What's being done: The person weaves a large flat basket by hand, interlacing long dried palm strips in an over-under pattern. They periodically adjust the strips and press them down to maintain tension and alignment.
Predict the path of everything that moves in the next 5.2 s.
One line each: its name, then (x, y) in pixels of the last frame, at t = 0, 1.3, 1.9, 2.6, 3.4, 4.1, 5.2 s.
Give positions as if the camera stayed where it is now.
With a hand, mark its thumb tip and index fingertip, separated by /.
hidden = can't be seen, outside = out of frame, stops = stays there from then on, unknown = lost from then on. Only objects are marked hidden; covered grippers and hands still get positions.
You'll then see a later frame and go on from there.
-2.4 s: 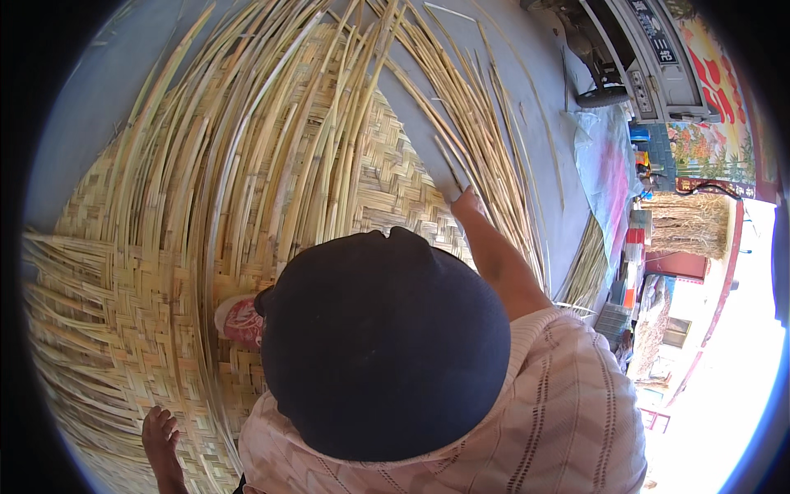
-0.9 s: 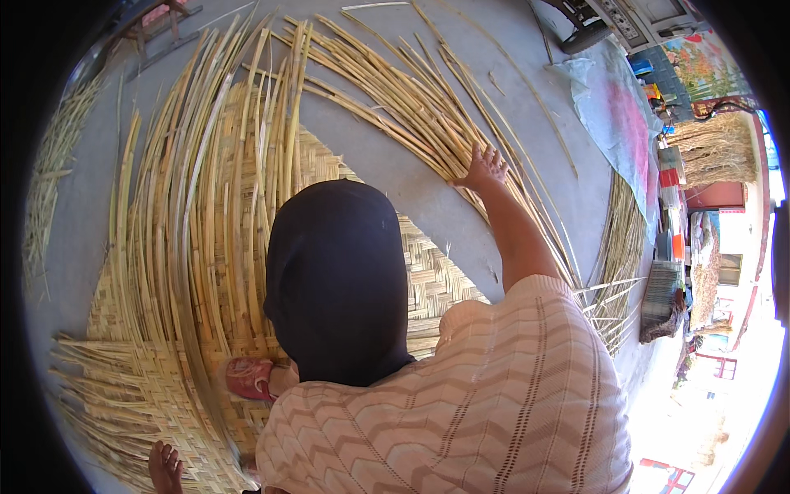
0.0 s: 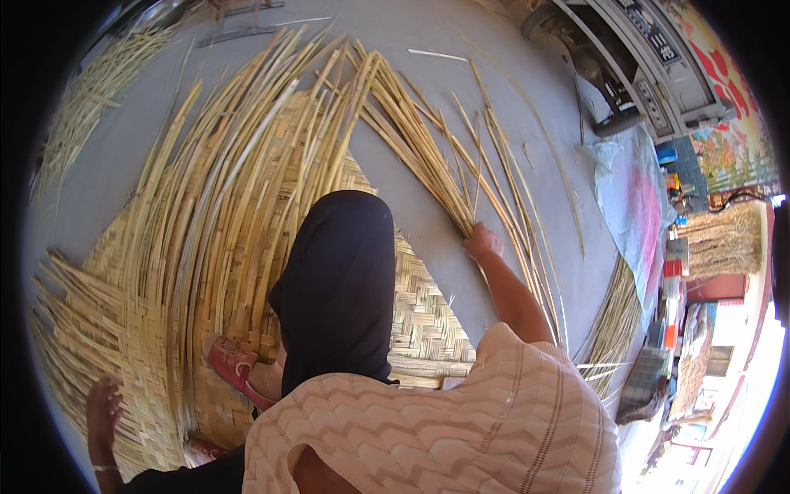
bundle of dried palm strips: (444, 185) (394, 211) (271, 147) stops
long dried palm strip: hidden hidden (407, 167) (140, 144) (95, 283) (93, 364) (72, 396)
left hand: (101, 382)/(107, 381) (94, 369)/(103, 367) (95, 364)/(103, 363) (60, 324)/(58, 297) unknown
right hand: (469, 240)/(479, 232) (418, 246)/(423, 236) (393, 154)/(398, 162) unknown

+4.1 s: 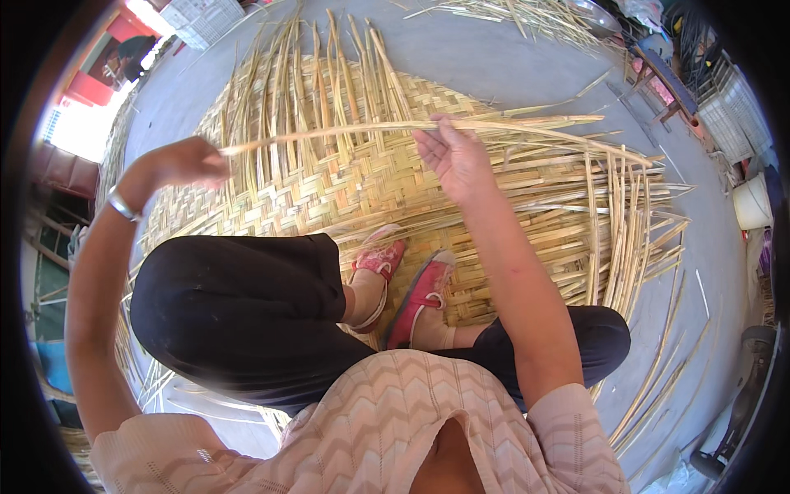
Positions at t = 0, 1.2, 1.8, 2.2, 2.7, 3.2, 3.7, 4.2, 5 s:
long dried palm strip: (364, 127) (293, 96) (259, 156) (292, 175) (297, 176) (273, 164) (289, 157) (281, 160) (297, 158)
left hand: (219, 171)/(213, 176) (145, 152)/(144, 146) unknown
right hand: (444, 119)/(434, 118) (591, 80)/(587, 83) (486, 124)/(484, 126) (342, 143)/(343, 146) (315, 158)/(316, 162) (289, 148)/(289, 152) (293, 155)/(292, 157) (291, 151)/(290, 149) (326, 129)/(323, 139)

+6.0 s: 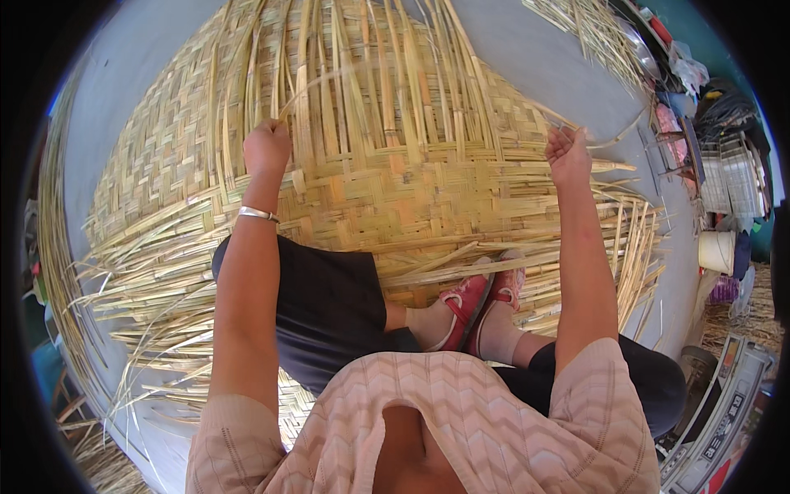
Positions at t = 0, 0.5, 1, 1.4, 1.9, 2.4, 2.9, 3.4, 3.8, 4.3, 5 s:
long dried palm strip: (352, 70) (304, 99) (294, 90) (277, 97) (310, 102) (306, 107) (301, 107) (303, 108) (304, 116) (349, 100) (394, 126)
left hand: (280, 124)/(280, 124) (293, 116)/(291, 115) (290, 92)/(292, 103) (287, 97)/(295, 100) (320, 113)/(326, 114) (308, 103)/(312, 111) (304, 99)/(312, 110) (304, 103)/(312, 112) (316, 105)/(326, 101) (303, 117)/(303, 120) (299, 138)/(283, 141)
right hand: (571, 127)/(557, 128) (341, 110)/(348, 114) (310, 107)/(324, 105) (315, 106)/(327, 102) (320, 105)/(335, 101) (382, 85)/(388, 89) (367, 89)/(378, 88) (371, 52)/(348, 70) (328, 74)/(325, 76) (387, 70)/(388, 74) (480, 123)/(475, 123)

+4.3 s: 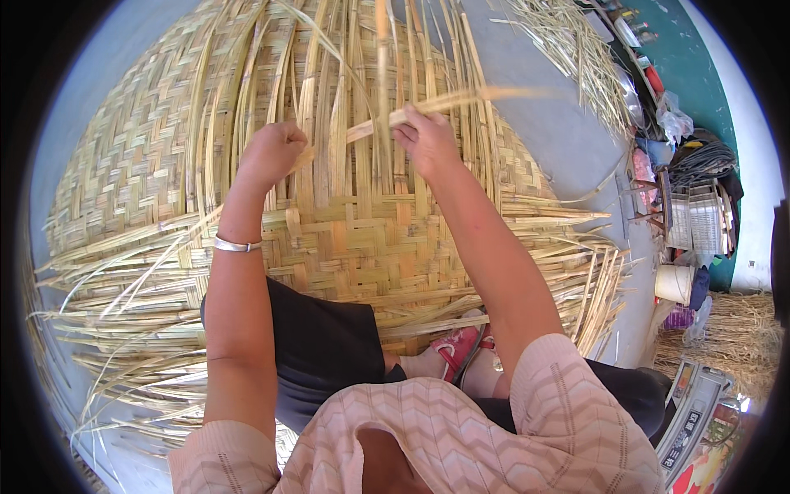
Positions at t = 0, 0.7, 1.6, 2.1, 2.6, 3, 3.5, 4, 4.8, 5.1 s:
long dried palm strip: (358, 131) (403, 164) (358, 165) (367, 185) (378, 188) (422, 186) (407, 149) (406, 149) (431, 179) (437, 188)
left hand: (303, 143)/(301, 145) (291, 162)/(272, 163) (308, 169)/(292, 170) (316, 192)/(315, 179) (329, 196)/(339, 186) (393, 185)/(399, 168) (405, 164)/(396, 173) (406, 163)/(396, 168) (405, 178)/(402, 172) (397, 183)/(401, 174)
right hand: (406, 106)/(404, 108) (479, 168)/(473, 166) (432, 163)/(424, 162) (425, 177)/(423, 181) (421, 182)/(417, 185) (511, 177)/(500, 176) (452, 128)/(446, 137) (419, 130)/(418, 138) (446, 171)/(450, 162) (452, 187)/(451, 180)

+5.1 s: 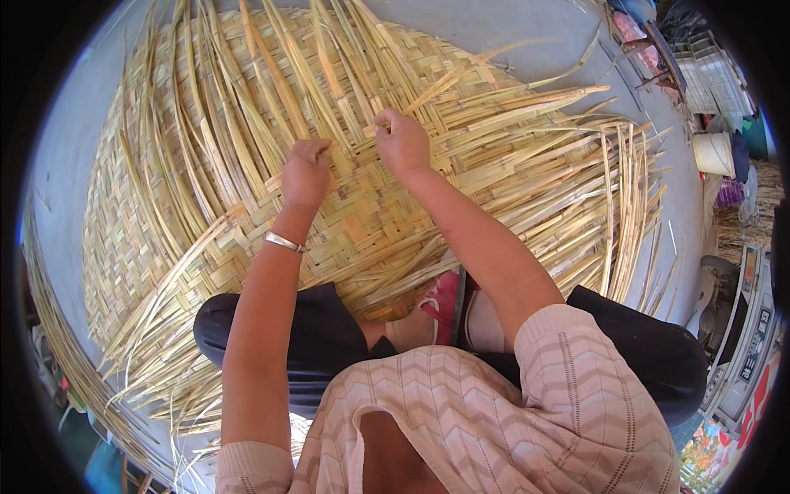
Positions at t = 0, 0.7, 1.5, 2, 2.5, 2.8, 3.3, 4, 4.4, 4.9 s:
long dried palm strip: (354, 138) (367, 135) (377, 130) (377, 130) (379, 125) (381, 125) (398, 116) (367, 102) stops
left hand: (325, 152)/(327, 141) (379, 156)/(326, 131) (369, 153)/(319, 130) (365, 129)/(334, 102) (378, 103)/(369, 106) (373, 111)/(356, 107) (382, 124)/(374, 115) (378, 112)/(373, 129) (381, 113)/(380, 125) (381, 112)/(379, 127)
right hand: (380, 127)/(378, 121) (398, 155)/(391, 142) (394, 157)/(385, 142) (395, 158)/(388, 141) (397, 155)/(389, 143) (394, 163)/(389, 150) (390, 168)/(382, 152) (409, 84)/(403, 84) (392, 78)/(391, 76) (389, 73)/(388, 69)

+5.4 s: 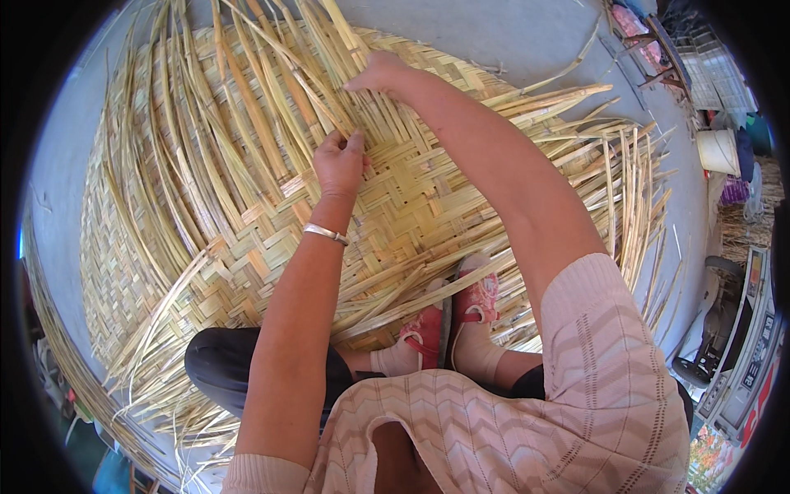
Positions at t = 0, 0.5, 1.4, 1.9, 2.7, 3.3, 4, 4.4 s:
long dried palm strip: (342, 126) (342, 124) (355, 123) (361, 119) (365, 132) (375, 141) (350, 154) (256, 213)
left hand: (361, 128)/(360, 144) (361, 129)/(360, 139) (369, 137)/(357, 125) (364, 127)/(360, 129) (350, 136)/(350, 129) (356, 159)/(360, 144) (363, 209)/(359, 180) (177, 269)/(189, 263)
right hand: (347, 91)/(362, 75) (346, 84)/(346, 81) (349, 99)/(349, 103) (356, 97)/(359, 87) (399, 93)/(395, 88) (408, 116)/(410, 111) (416, 132)/(422, 108) (410, 153)/(417, 138)

